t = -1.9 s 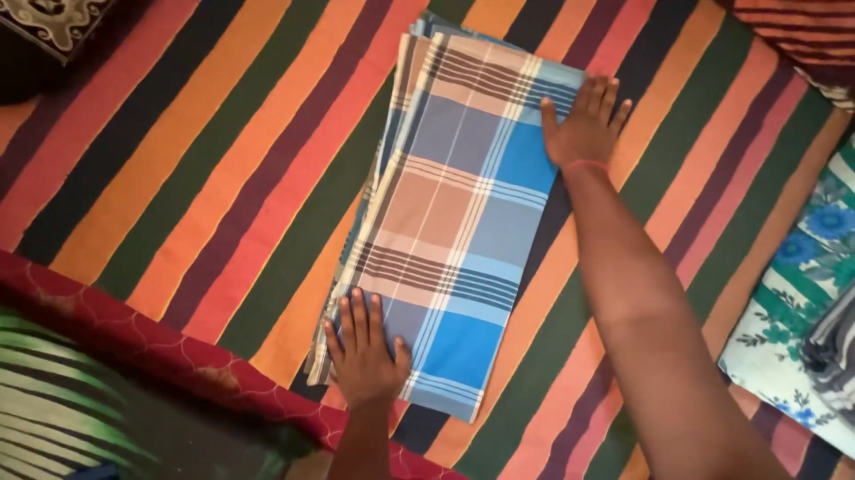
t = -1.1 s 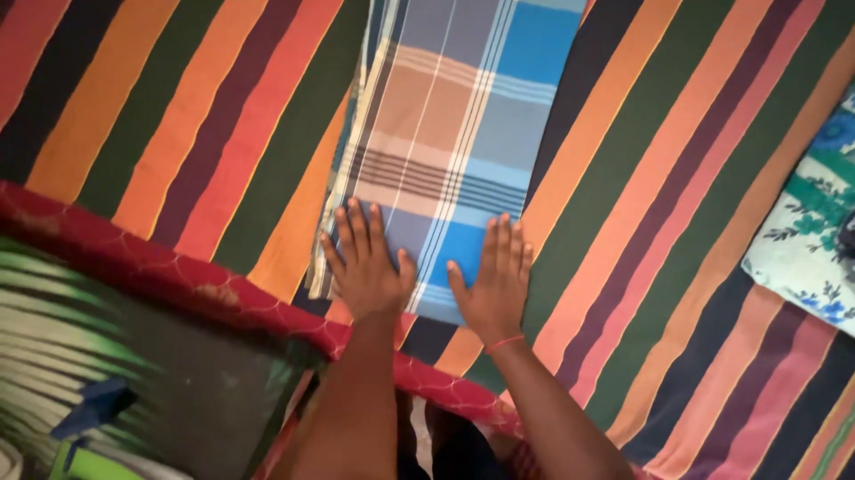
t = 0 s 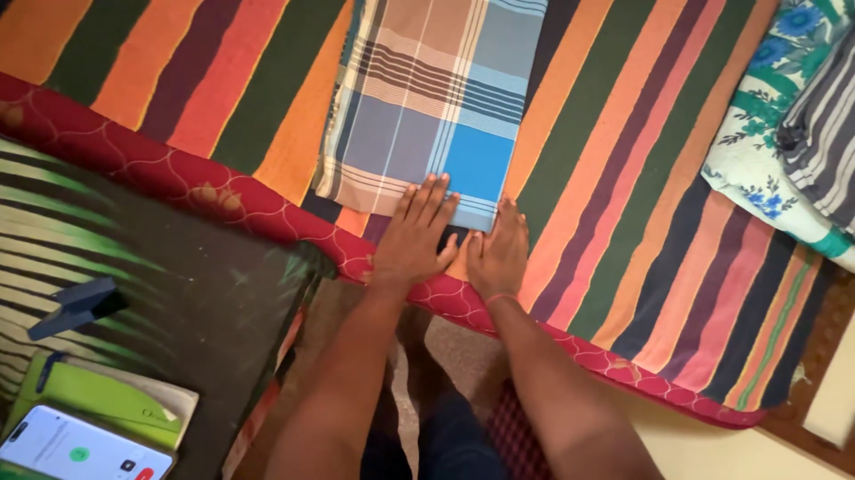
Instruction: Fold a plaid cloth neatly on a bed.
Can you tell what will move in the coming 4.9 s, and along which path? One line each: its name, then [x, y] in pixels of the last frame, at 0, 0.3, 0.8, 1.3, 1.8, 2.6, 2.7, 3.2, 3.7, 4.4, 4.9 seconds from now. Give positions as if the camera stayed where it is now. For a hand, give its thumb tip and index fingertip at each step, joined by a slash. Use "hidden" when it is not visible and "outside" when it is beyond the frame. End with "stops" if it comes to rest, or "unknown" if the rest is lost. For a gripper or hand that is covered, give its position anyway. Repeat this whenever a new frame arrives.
left hand: [453, 239]/[453, 190] [450, 237]/[449, 190] [451, 235]/[448, 191] [451, 236]/[450, 189] [429, 226]/[407, 185] [337, 198]/[319, 198] [330, 200]/[313, 198] [416, 214]/[418, 210] [422, 226]/[432, 226] [399, 215]/[391, 215] [423, 191]/[400, 182]
right hand: [478, 233]/[503, 199] [475, 231]/[506, 199] [477, 228]/[502, 197] [481, 226]/[503, 207] [484, 225]/[503, 208] [484, 224]/[507, 204] [484, 224]/[508, 204] [484, 221]/[508, 202] [489, 220]/[509, 199] stops

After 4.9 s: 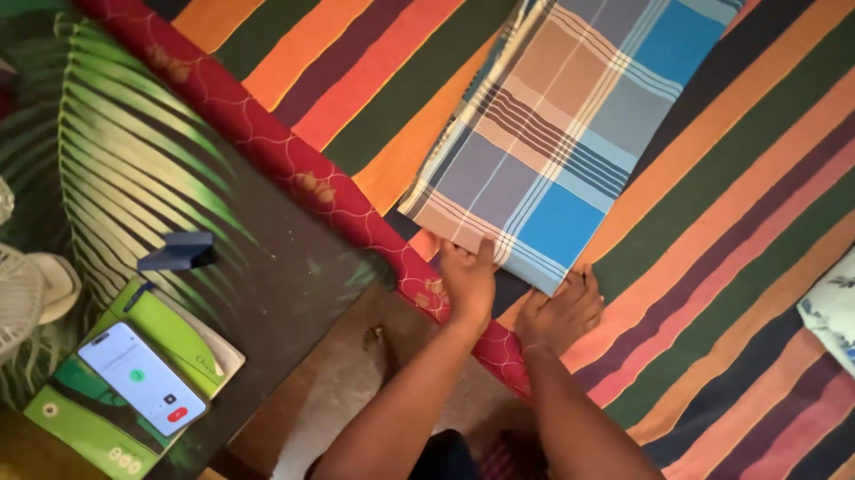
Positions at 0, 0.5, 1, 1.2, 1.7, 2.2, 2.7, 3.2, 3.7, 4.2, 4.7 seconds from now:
blue and brown plaid cloth: [577, 104] [568, 98] [555, 108] [552, 105] [552, 102] [513, 142] [513, 142] [538, 139] [555, 141] [558, 147] [549, 147]
left hand: [489, 232]/[468, 215] [444, 204]/[427, 174] [440, 203]/[426, 176] [440, 199]/[422, 174] [422, 206]/[397, 184] [479, 266]/[455, 247] [471, 248]/[450, 227] [416, 203]/[399, 185] [419, 208]/[403, 189] [410, 200]/[381, 180] [411, 194]/[404, 181]
right hand: [544, 283]/[570, 269] [547, 281]/[574, 266] [543, 282]/[569, 270] [544, 282]/[571, 269] [545, 280]/[576, 266] [537, 277]/[552, 279] [543, 292]/[560, 291] [533, 291]/[558, 283] [544, 283]/[569, 266] [535, 293]/[574, 277] [558, 306]/[558, 283]

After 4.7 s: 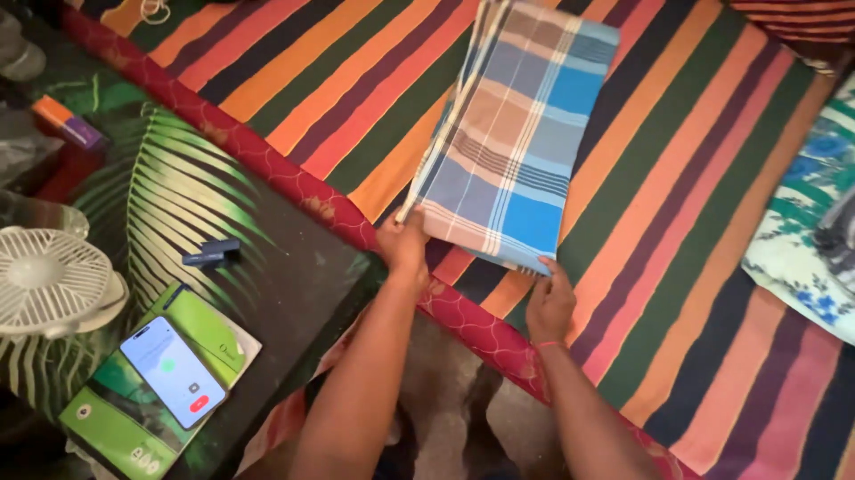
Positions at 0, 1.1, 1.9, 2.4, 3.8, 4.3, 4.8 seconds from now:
blue and brown plaid cloth: [514, 136] [488, 263] [545, 145] [536, 158] [507, 153] [507, 153] [518, 141]
left hand: [418, 209]/[410, 203] [399, 373]/[395, 358] [478, 110]/[472, 115] [467, 111]/[460, 124] [450, 104]/[450, 108] [411, 157]/[417, 165] [446, 171]/[430, 148]
right hand: [548, 277]/[543, 258] [571, 398]/[566, 387] [596, 139]/[603, 134] [594, 143]/[597, 139] [578, 134]/[588, 131] [571, 196]/[586, 185] [567, 231]/[589, 212]

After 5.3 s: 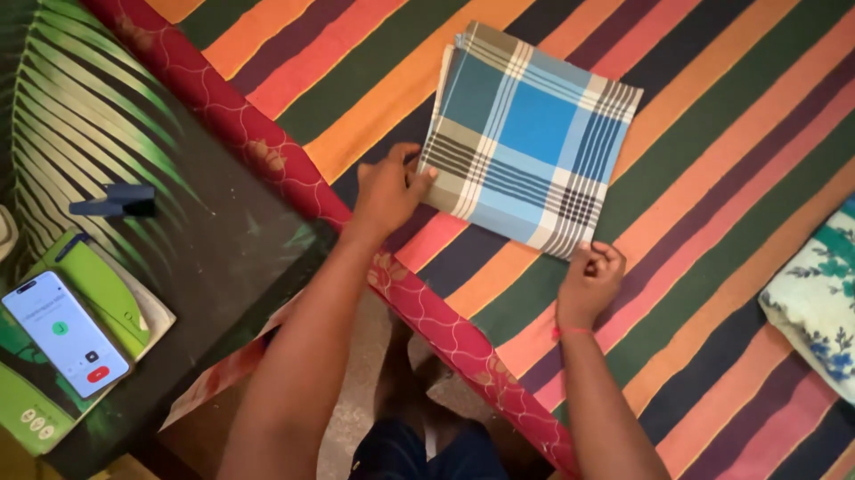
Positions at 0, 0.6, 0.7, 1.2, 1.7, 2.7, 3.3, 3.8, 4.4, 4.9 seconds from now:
left hand: [433, 171]/[414, 149] [521, 149]/[497, 95] [515, 155]/[489, 101] [515, 156]/[492, 103] [514, 164]/[493, 113] [516, 161]/[495, 110] [513, 155]/[492, 102] [467, 212]/[450, 163] [450, 217]/[423, 170] [455, 210]/[429, 166]
right hand: [586, 246]/[596, 248] [552, 145]/[604, 113] [545, 155]/[592, 122] [546, 161]/[591, 126] [548, 156]/[592, 123] [550, 152]/[593, 123] [551, 154]/[592, 124] [542, 148]/[581, 118] [542, 150]/[580, 117] [555, 147]/[584, 114]

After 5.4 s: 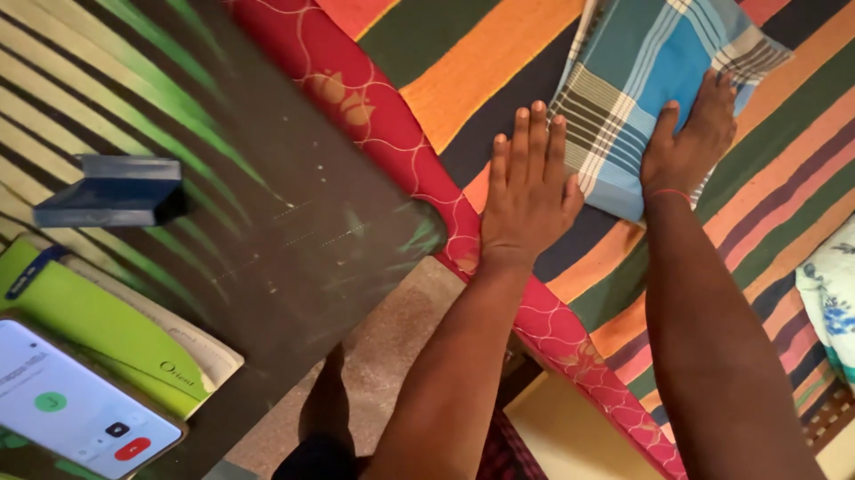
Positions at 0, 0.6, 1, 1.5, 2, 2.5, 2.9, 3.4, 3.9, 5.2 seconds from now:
left hand: [570, 174]/[553, 114] [573, 172]/[552, 109] [571, 177]/[554, 111] [559, 176]/[546, 108] stops
right hand: [672, 105]/[714, 69] [671, 97]/[715, 61] [666, 104]/[715, 71] [691, 105]/[767, 73] [710, 51]/[768, 38] [672, 169]/[725, 153] [705, 206]/[721, 187] [656, 242]/[671, 239] [643, 244]/[664, 236] [658, 212]/[690, 194]

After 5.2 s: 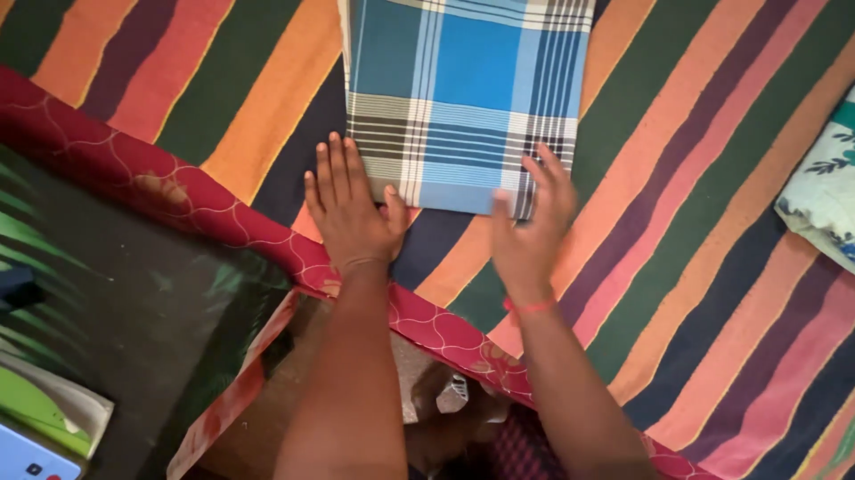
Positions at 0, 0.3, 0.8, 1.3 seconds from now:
right hand: [499, 190]/[526, 161] [392, 112]/[433, 54] outside [463, 144]/[491, 86]

